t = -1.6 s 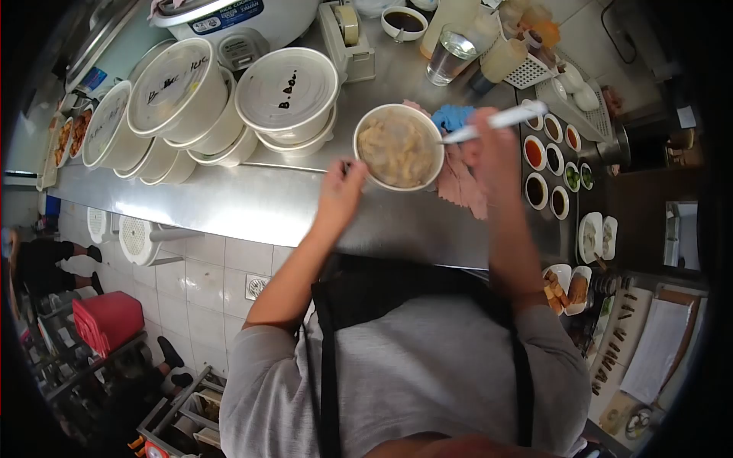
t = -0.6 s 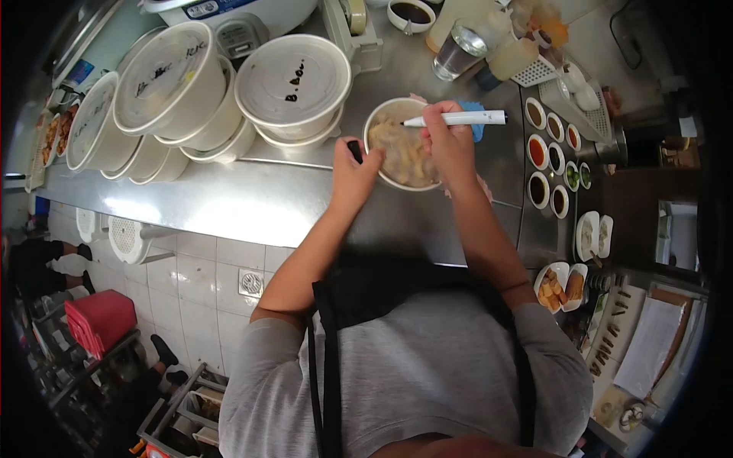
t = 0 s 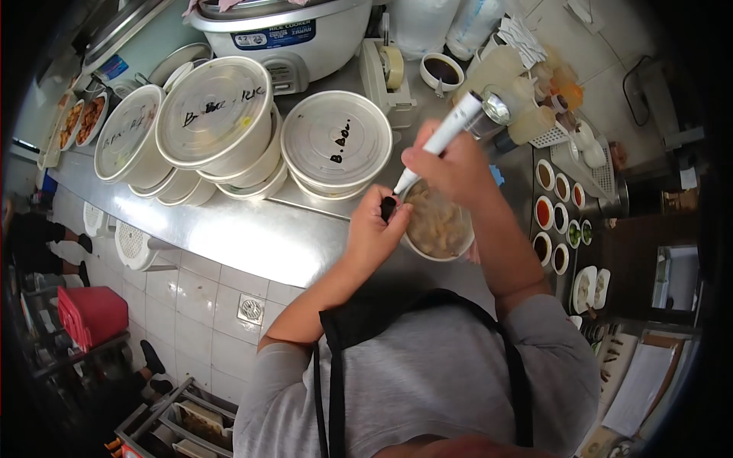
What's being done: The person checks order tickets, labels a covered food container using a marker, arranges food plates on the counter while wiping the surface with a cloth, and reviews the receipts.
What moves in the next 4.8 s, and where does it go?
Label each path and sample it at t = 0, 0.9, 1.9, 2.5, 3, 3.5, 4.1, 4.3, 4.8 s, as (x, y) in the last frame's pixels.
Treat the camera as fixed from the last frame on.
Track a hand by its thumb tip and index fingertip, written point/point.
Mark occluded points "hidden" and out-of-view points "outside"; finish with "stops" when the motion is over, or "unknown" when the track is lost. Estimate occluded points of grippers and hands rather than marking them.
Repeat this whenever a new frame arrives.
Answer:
white marker with thick barrel: (441, 139) (391, 28) hidden hidden (382, 29) stops
white marker with printed label and black tip: hidden hidden hidden (625, 176) (513, 215) (467, 177) (468, 184) (474, 180) (475, 177)
black marker cap: hidden hidden hidden (586, 142) (475, 256) (379, 198) stops
left hand: (410, 210)/(394, 207) (434, 209)/(431, 169) (400, 198)/(399, 181) (537, 229)/(555, 189) (518, 291)/(508, 283) (411, 207)/(400, 209) stops
right hand: (404, 158)/(419, 159) (384, 20)/(396, 24) (669, 142)/(672, 142) (662, 210)/(661, 206) (535, 246)/(530, 251) (438, 191)/(448, 188) (435, 195)/(444, 196) (440, 191)/(448, 192) (444, 190)/(451, 194)

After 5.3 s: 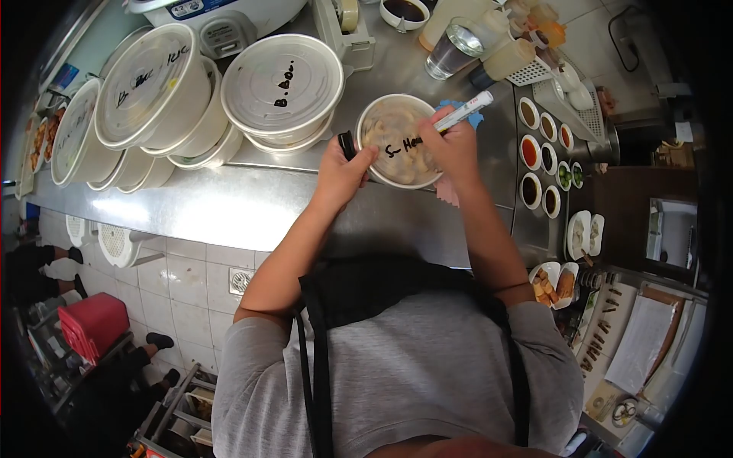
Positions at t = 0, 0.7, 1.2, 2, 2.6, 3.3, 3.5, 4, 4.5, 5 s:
white marker with printed label and black tip: (458, 114) (499, 127) (490, 187) hidden (594, 179) (568, 197) (612, 187) hidden hidden hidden
black marker cap: (347, 145) (345, 158) (444, 197) (539, 191) (593, 189) (565, 212) (610, 204) hidden hidden hidden
left hand: (376, 145)/(363, 148) (378, 163)/(358, 159) (478, 215)/(467, 208) (501, 173)/(507, 132) (512, 141)/(507, 114) (482, 144)/(470, 120) (461, 141)/(451, 117) (463, 144)/(454, 118) (455, 95)/(441, 63) unknown
right hand: (421, 123)/(431, 128) (480, 121)/(475, 128) (498, 207)/(498, 199) unknown

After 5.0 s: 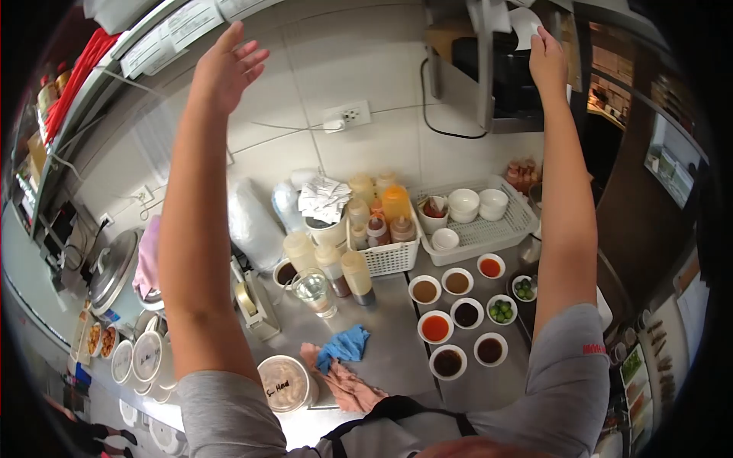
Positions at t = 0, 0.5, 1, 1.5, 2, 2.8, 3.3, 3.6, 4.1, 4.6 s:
white printed order ticket: (525, 25) (422, 136) (379, 67) outside outside hidden hidden hidden hidden hidden
white printed order ticket: (525, 25) (405, 108) (254, 85) (138, 151) (151, 77) (202, 52) (320, 18) (305, 14) (295, 67) (202, 189)
left hand: (240, 27)/(252, 34) (372, 89)/(405, 92) (236, 89)/(260, 77) (143, 160)/(137, 140) (128, 65)/(140, 71) (174, 30)/(180, 26) outside/(295, 0) outside (273, 58)/(284, 60) (180, 198)/(190, 194)
right hand: (533, 35)/(539, 27) (449, 203)/(434, 176) (403, 71)/(399, 71) outside (191, 63)/(203, 55) outside outside outside (299, 81)/(304, 79) (219, 185)/(222, 181)

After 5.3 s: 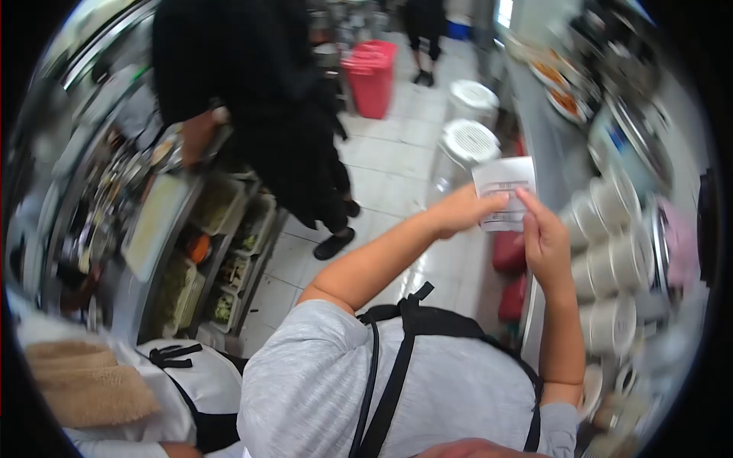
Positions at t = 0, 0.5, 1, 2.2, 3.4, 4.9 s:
white printed order ticket: (505, 194) (208, 155) (54, 209) (96, 44) hidden hidden
left hand: (504, 192)/(513, 189) (192, 168)/(210, 161) (141, 321)/(134, 321) (244, 334)/(249, 341) (412, 342)/(415, 336) outside
right hand: (527, 221)/(521, 189) (239, 141)/(217, 143) (58, 190)/(50, 194) (94, 61)/(93, 52) outside outside

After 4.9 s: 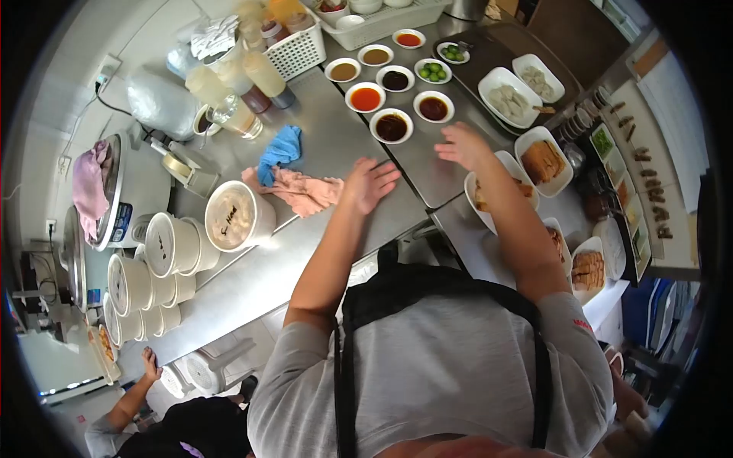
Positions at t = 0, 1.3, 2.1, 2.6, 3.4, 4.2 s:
long white printed receipt: hidden hidden hidden (400, 60) (371, 199) (370, 199)
left hand: (374, 158)/(375, 158) (328, 87)/(332, 87) unknown
right hand: (443, 129)/(451, 125) (445, 103)/(444, 99) (481, 110)/(471, 106) (420, 105)/(434, 83) (404, 208)/(391, 206) (409, 213)/(392, 209)

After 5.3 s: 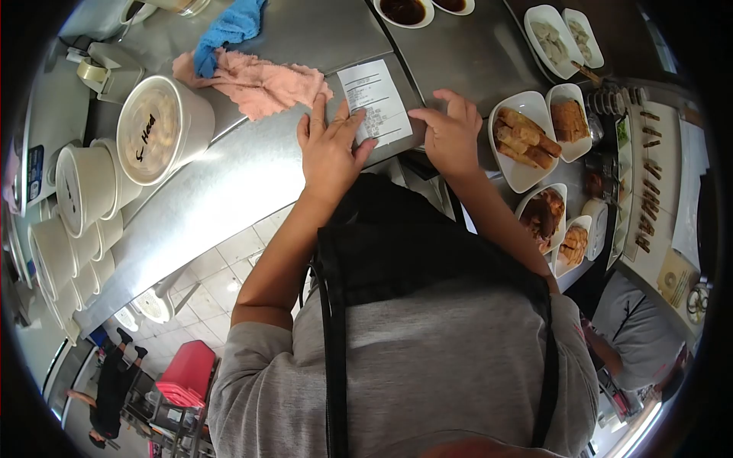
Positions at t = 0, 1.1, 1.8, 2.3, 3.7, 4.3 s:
long white printed receipt: (374, 103) (381, 101) (391, 101) (455, 66) (451, 95) (451, 118)
white plate of spring rolls: (525, 140) (525, 140) (525, 140) (525, 140) (516, 71) (527, 73)
white plate of roast chicken: (543, 216) (543, 216) (543, 216) (538, 224) (518, 149) (519, 149)
left hand: (371, 141)/(362, 112) (370, 143)/(361, 110) (370, 141)/(374, 106) (420, 79)/(428, 58) (468, 54)/(462, 69) (471, 84)/(461, 89)
right hand: (431, 121)/(418, 113) (462, 111)/(450, 98) (558, 107)/(562, 95) (573, 173)/(568, 174) (539, 201)/(528, 194) (573, 162)/(565, 160)

